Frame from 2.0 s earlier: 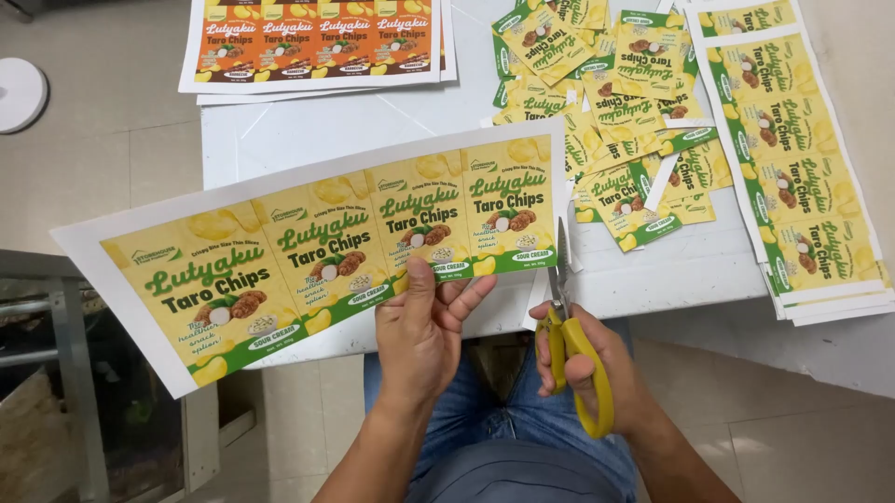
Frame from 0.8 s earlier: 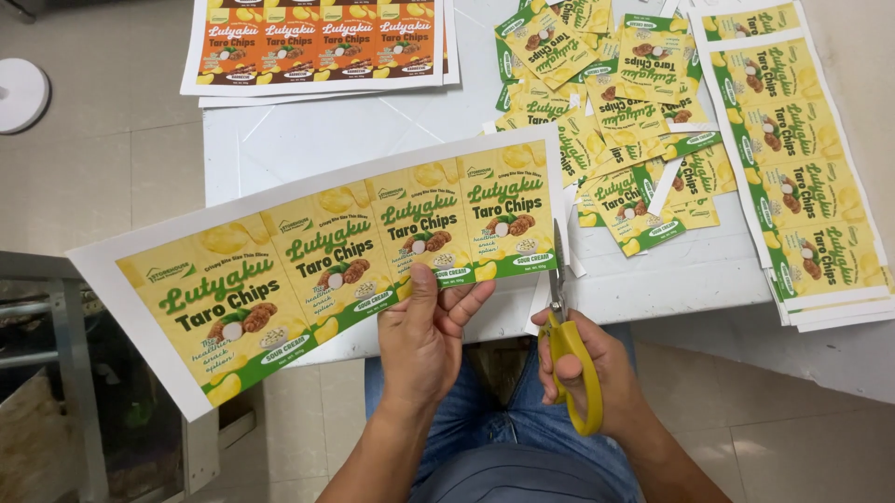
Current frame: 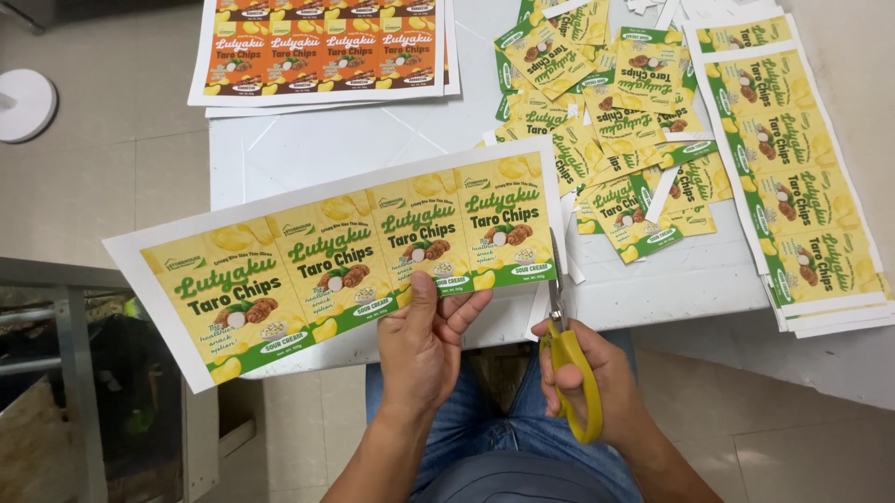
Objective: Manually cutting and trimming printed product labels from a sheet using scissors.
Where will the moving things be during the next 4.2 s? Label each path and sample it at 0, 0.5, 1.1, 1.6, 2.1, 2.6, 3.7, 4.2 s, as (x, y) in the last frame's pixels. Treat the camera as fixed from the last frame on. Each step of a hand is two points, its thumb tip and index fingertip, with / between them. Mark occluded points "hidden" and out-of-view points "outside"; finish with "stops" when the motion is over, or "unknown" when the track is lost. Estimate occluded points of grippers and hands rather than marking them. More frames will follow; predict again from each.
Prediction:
yellow-green strip of four taro chip labels: (375, 254) (385, 269) (387, 272) (400, 288) (400, 289) (408, 298) (380, 284) (442, 219)
yellow-handled scissors: (558, 330) (565, 328) (562, 327) (574, 325) (571, 323) (580, 322) (570, 307) (618, 280)
left hand: (421, 277)/(441, 312) (427, 293)/(456, 314) (429, 297)/(464, 312) (438, 314)/(472, 321) (436, 316)/(468, 313) (441, 328)/(471, 318) (413, 313)/(440, 328) (448, 278)/(439, 248)
right hand: (562, 372)/(531, 333) (574, 367)/(529, 327) (565, 362)/(530, 327) (581, 361)/(538, 335) (570, 359)/(539, 342) (583, 358)/(541, 331) (589, 338)/(540, 314) (568, 319)/(576, 283)

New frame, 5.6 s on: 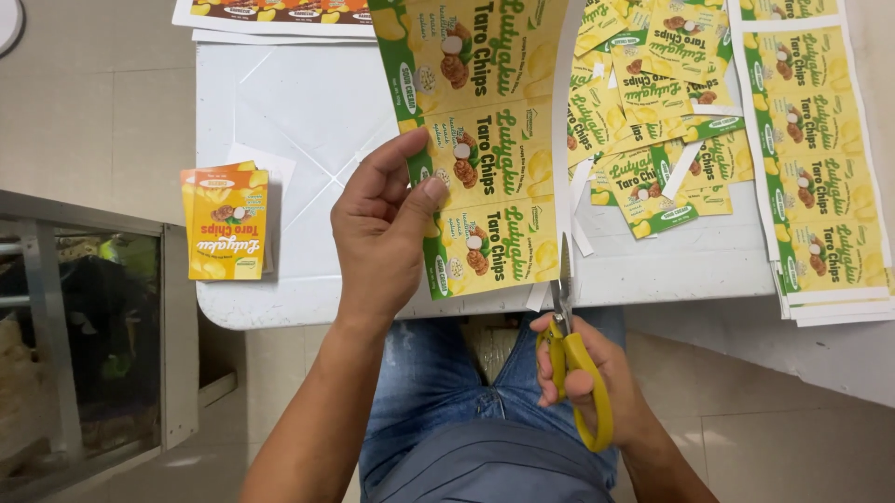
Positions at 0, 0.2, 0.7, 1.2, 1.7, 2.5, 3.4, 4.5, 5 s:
yellow-green strip of four taro chip labels: (480, 109) (479, 108) (480, 109) (474, 109) (485, 144) (495, 159) (501, 181) (502, 197) (503, 197)
yellow-handled scissors: (565, 331) (564, 331) (560, 331) (562, 331) (569, 330) (573, 332) (581, 332) stops
left hand: (439, 184)/(423, 138) (438, 184)/(421, 138) (438, 186)/(422, 138) (438, 188)/(419, 141) (453, 215)/(436, 169) (459, 226)/(444, 181) (465, 247)/(457, 205) (469, 269)/(459, 224) (470, 268)/(460, 222)
right hand: (578, 386)/(533, 326) (576, 384)/(531, 326) (567, 383)/(532, 330) (548, 374)/(533, 332) (574, 378)/(535, 326) (572, 372)/(542, 351) (570, 368)/(536, 318) (562, 367)/(544, 303) (552, 353)/(544, 300)

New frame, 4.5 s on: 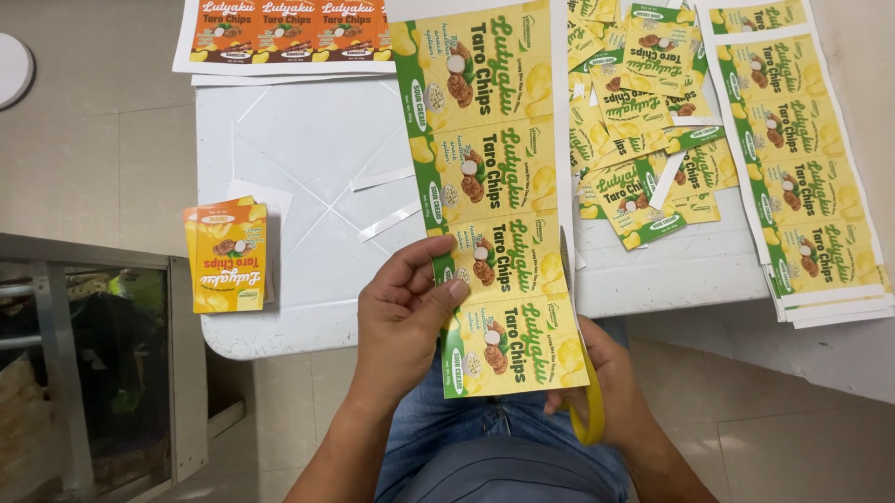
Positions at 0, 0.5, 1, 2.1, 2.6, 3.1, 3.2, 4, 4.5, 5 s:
yellow-green strip of four taro chip labels: (492, 217) (493, 217) (495, 221) (511, 248) (514, 274) (515, 276) (515, 276) (525, 274) (530, 296) (534, 301)
left hand: (464, 288)/(452, 245) (465, 287)/(453, 243) (480, 236)/(479, 196) (493, 263)/(496, 226) (499, 282)/(506, 243) (501, 288)/(509, 247) (501, 289)/(508, 248) (497, 234)/(494, 207) (501, 263)/(502, 239) (502, 265)/(502, 238)
right hand: (561, 380)/(542, 317) (551, 366)/(542, 314) (555, 370)/(543, 326) (543, 381)/(547, 311) (553, 361)/(546, 309) (554, 369)/(549, 315) (549, 373)/(547, 315) (579, 352)/(555, 309) (566, 355)/(552, 315) (557, 361)/(555, 309)

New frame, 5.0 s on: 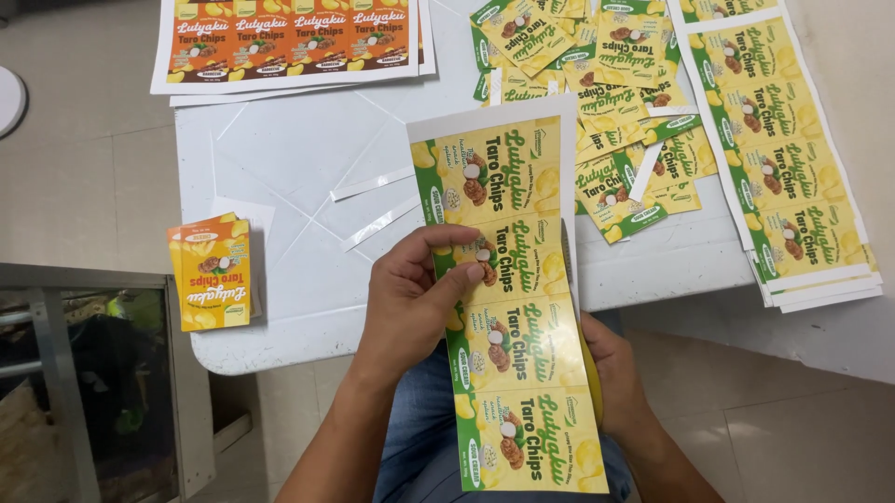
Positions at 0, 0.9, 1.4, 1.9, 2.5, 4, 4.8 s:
yellow-green strip of four taro chip labels: (512, 300) (512, 327) (514, 327) (518, 327) (518, 343) (521, 362) (524, 375)
yellow-handled scissors: (582, 330) (584, 325) (583, 324) (585, 325) (580, 323) (581, 321) (585, 312)
left hand: (478, 267)/(477, 240) (484, 291)/(483, 261) (487, 292)/(484, 259) (495, 295)/(486, 256) (492, 272)/(494, 256) (496, 291)/(501, 274) (500, 301)/(504, 283)
right hand: (543, 359)/(540, 306) (546, 355)/(541, 304) (541, 360)/(542, 304) (546, 353)/(544, 303) (559, 350)/(540, 316) (553, 345)/(547, 305) (555, 338)/(546, 302)

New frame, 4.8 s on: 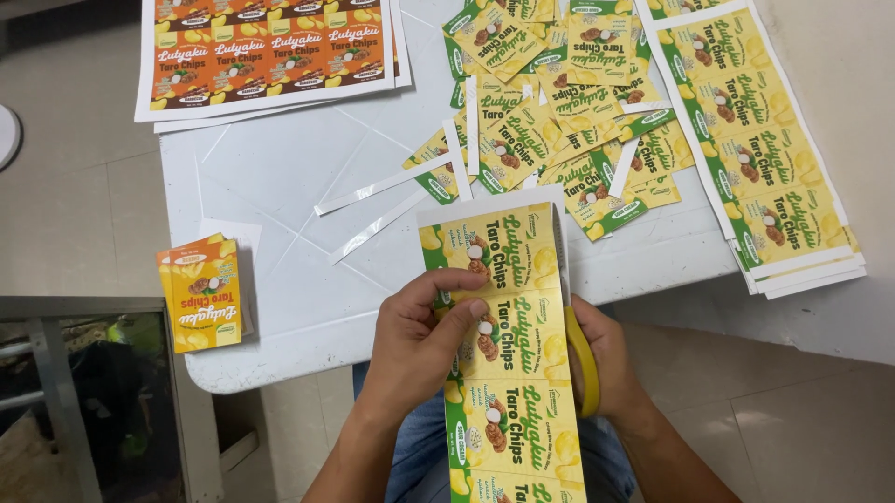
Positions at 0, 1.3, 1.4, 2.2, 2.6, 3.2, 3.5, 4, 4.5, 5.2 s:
yellow-green strip of four taro chip labels: (508, 377) (502, 371) (494, 362) (398, 229) (403, 176) (351, 189) (321, 218) (308, 198) (357, 227) (356, 231)
yellow-handled scissors: (569, 310) (562, 279) (555, 260) (607, 12) (536, 74) outside outside (554, 295) (552, 301) (555, 303)
long white paper trim strip: hidden (574, 330) (582, 390) (616, 194) (594, 213) (583, 117) (620, 136) (618, 160) stops
left hand: (480, 305)/(484, 287) (477, 298)/(484, 270) (464, 283)/(465, 248) (377, 153)/(403, 82) (428, 126)/(458, 75) (369, 208)/(351, 185) (347, 228)/(366, 233) (359, 219)/(369, 242) (401, 253)/(417, 262) (402, 255)/(412, 267)
right hand: (540, 338)/(531, 302) (529, 307)/(520, 293) (528, 275)/(522, 279) (594, 33)/(585, 14) (506, 145)/(516, 83) (526, 30)/outside outside (578, 344)/(520, 303) (563, 347)/(520, 297) (570, 349)/(522, 298)

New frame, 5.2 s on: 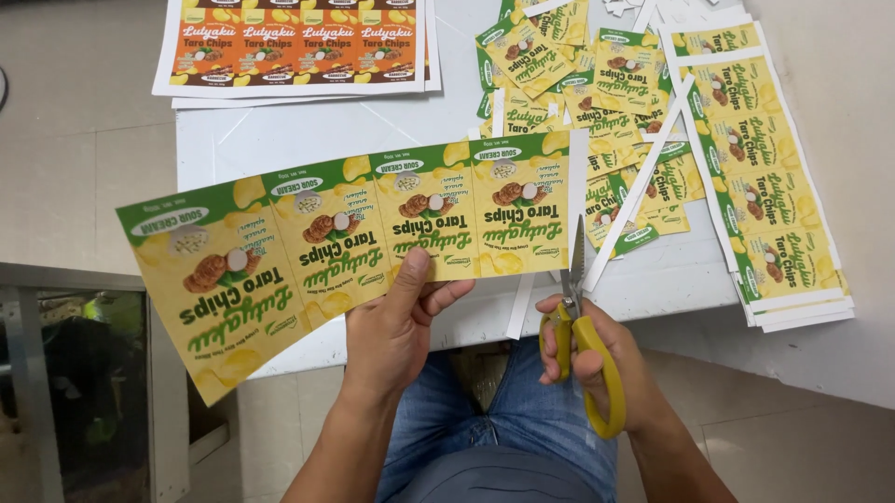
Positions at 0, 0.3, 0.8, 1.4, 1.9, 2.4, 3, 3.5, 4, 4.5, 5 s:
yellow-green strip of four taro chip labels: (380, 226) (382, 230) (380, 232) (380, 235) (380, 234) (391, 251) (389, 252) (390, 253) (391, 270) (391, 270) (393, 277)
left hand: (423, 255)/(431, 268) (425, 258)/(434, 270) (425, 261)/(432, 273) (424, 264)/(430, 261) (425, 265)/(429, 279) (434, 280)/(446, 288) (433, 281)/(442, 281) (432, 283)/(444, 288) (433, 297)/(428, 271) (434, 297)/(422, 267) (432, 305)/(420, 271)
right hand: (590, 361)/(537, 308) (588, 363)/(535, 310) (583, 363)/(537, 313) (569, 364)/(535, 316) (552, 361)/(536, 317) (583, 363)/(536, 315) (570, 355)/(538, 318) (569, 356)/(538, 317) (577, 353)/(549, 346) (566, 349)/(547, 337) (573, 342)/(538, 310)

